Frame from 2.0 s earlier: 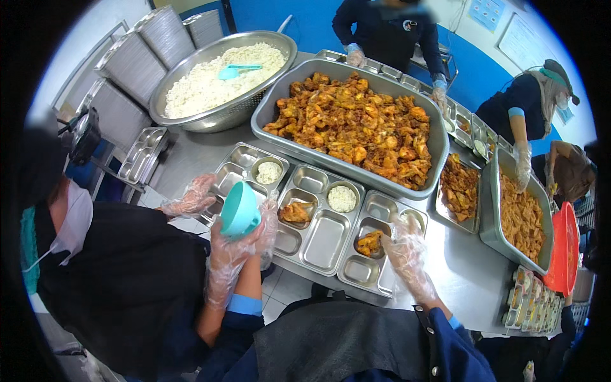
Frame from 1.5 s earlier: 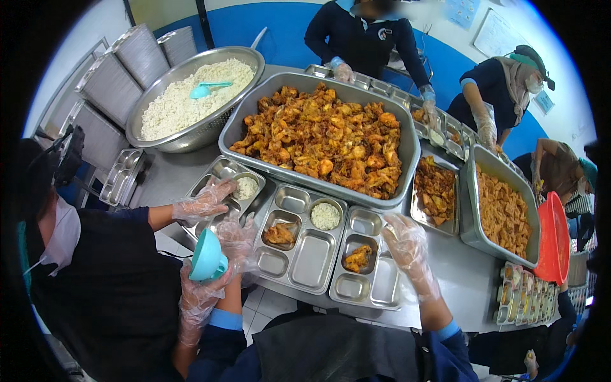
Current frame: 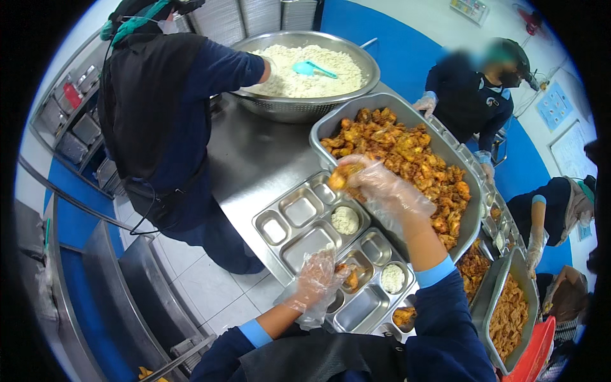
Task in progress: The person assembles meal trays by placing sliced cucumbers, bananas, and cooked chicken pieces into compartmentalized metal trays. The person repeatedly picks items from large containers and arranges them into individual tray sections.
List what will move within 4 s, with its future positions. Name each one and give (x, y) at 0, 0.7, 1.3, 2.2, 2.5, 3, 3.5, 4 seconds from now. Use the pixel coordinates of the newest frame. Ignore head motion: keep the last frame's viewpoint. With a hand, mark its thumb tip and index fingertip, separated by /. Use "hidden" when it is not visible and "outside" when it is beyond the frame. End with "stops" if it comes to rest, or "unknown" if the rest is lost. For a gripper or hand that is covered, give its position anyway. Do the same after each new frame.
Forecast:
steel compartment meal tray: (406, 317) (406, 317) (427, 328) (467, 364) stops
steel compartment meal tray: (368, 283) (368, 283) (365, 290) (427, 344) (429, 343) (423, 342) stops
steel compartment meal tray: (307, 224) (300, 227) (308, 215) (387, 306) (397, 307) stops
fried chicken piece: (341, 177) (395, 306) stops
brown tofu piece: hidden hidden hidden hidden hidden (514, 293) (517, 335) (472, 338)
brown tofu piece: hidden hidden hidden hidden hidden hidden (513, 334) (469, 338)
left hand: (347, 273)/(330, 250) (345, 275)/(331, 254) (331, 262)/(324, 247) (399, 333)/(392, 317) (404, 335)/(398, 317) (401, 333)/(394, 317) (397, 335)/(396, 317) (458, 353)/(471, 340)
right hand: (350, 183)/(340, 165) (308, 198)/(306, 192) (376, 294)/(389, 281) (469, 373)/(477, 368) (514, 323)/(515, 320) (509, 303)/(512, 294) (516, 340)/(520, 329) (468, 346)/(472, 336)

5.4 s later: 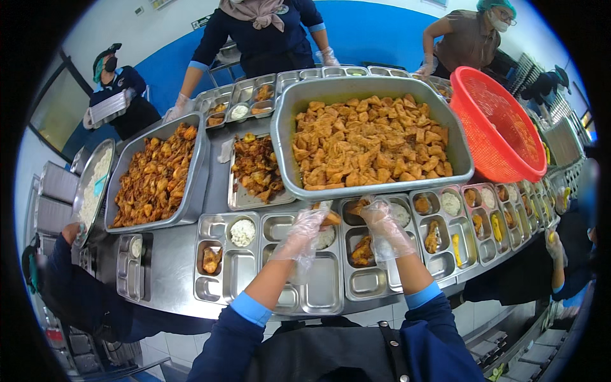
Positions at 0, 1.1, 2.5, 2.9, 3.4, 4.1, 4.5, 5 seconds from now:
steel compartment meal tray: (132, 266) (132, 266) (128, 270) (149, 266) (181, 272) stops
steel compartment meal tray: hidden hidden (110, 267) (115, 264) (119, 271) (128, 271) stops
fried chicken piece: hidden hidden (152, 216) (162, 200) (145, 266) (158, 274) stops
fried chicken piece: hidden hidden hidden hidden hidden (183, 170) (165, 175) (131, 265)
brown tofu piece: (357, 207) (357, 220) stops
brown tofu piece: (329, 218) (278, 236) stops
brown tofu piece: hidden (377, 152) (209, 233) stops
left hand: (325, 211)/(325, 208) (271, 249)/(269, 242) (140, 284)/(137, 275) (142, 276)/(136, 268) (151, 281)/(148, 274) (163, 282)/(161, 276) stops
right hand: (365, 219)/(365, 212) (373, 154)/(373, 152) (159, 216)/(160, 208) (157, 202)/(169, 192) (152, 269)/(153, 265) (180, 180)/(184, 169) (164, 169)/(166, 168) (124, 261)/(125, 257)

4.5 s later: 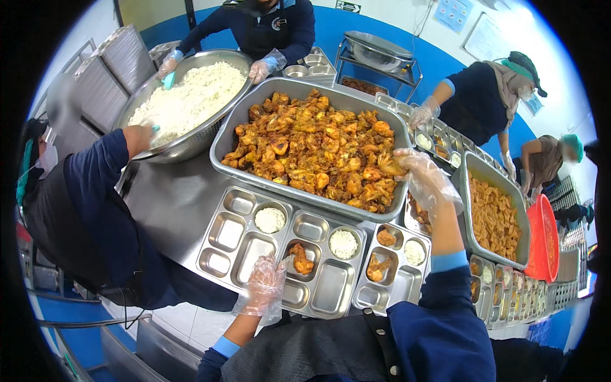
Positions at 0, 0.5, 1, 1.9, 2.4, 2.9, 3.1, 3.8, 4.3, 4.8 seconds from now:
steel compartment meal tray: hidden hidden hidden (210, 246) (210, 246) (168, 224) (161, 217) (169, 220) (163, 226) (165, 228)
fried chicken piece: (391, 164) (250, 230) (227, 233) (231, 241) stops
fried chicken piece: hidden hidden hidden hidden hidden hidden (329, 149) (327, 135) (204, 178) (175, 218)
left hand: (281, 267)/(278, 257) (287, 267)/(278, 257) (287, 272)/(283, 263) (267, 266)/(271, 253) (249, 254)/(251, 242) (212, 248)/(204, 245) (215, 248)/(204, 238) (216, 247)/(204, 238) (222, 246)/(206, 237) (221, 244)/(209, 239)
right hand: (404, 162)/(400, 159) (250, 225)/(245, 218) (237, 234)/(231, 222) (429, 297)/(426, 291) (437, 289)/(432, 283) (338, 172)/(337, 155) (332, 164)/(326, 151) (328, 138)/(325, 128) (209, 167)/(209, 158) (176, 213)/(174, 208)

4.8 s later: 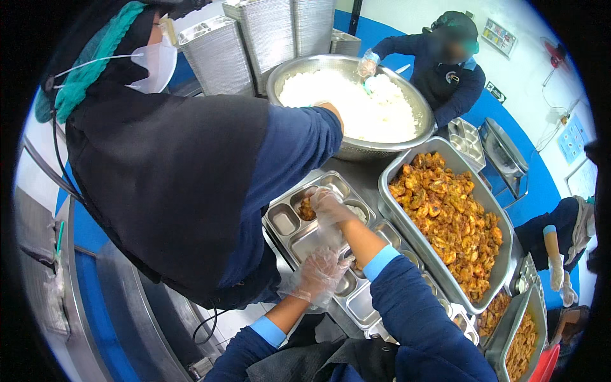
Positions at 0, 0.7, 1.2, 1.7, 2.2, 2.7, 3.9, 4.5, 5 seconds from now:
steel compartment meal tray: (368, 277) (370, 282) (392, 291) stops
steel compartment meal tray: (315, 220) (353, 243) stops
fried chicken piece: (307, 207) (319, 226) stops
brown tofu piece: hidden hidden hidden hidden (511, 342) (532, 332) (414, 288) stops
left hand: (348, 262)/(336, 250) (344, 252)/(339, 246) (342, 250)/(342, 240) (312, 254)/(318, 244) (302, 249)/(306, 238) (312, 261)/(318, 249) (320, 261)/(313, 247) (396, 284)/(398, 273) (421, 298)/(423, 288)
right hand: (311, 204)/(309, 197) (455, 361)/(455, 356) (484, 369)/(485, 365) (507, 340)/(509, 338) (513, 340)/(512, 337) (532, 338)/(531, 332) (358, 251)/(360, 248) (449, 369)/(461, 367) (446, 374)/(460, 368)

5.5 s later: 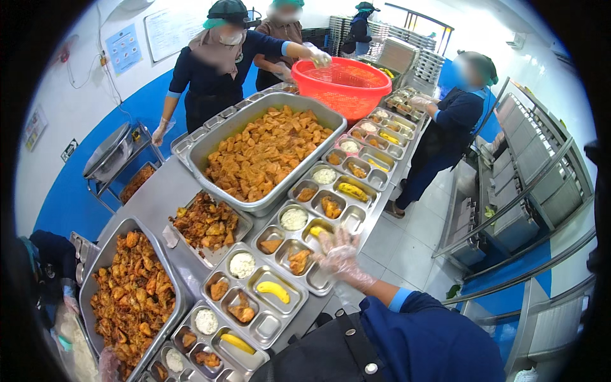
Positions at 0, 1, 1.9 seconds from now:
steel compartment meal tray: (303, 246) (325, 214) (302, 244)
left hand: (203, 328)/(196, 321) (201, 337)/(192, 328) (197, 359)/(192, 363)
right hand: (315, 256)/(324, 232) (342, 216)/(349, 200) (344, 215)/(339, 196)

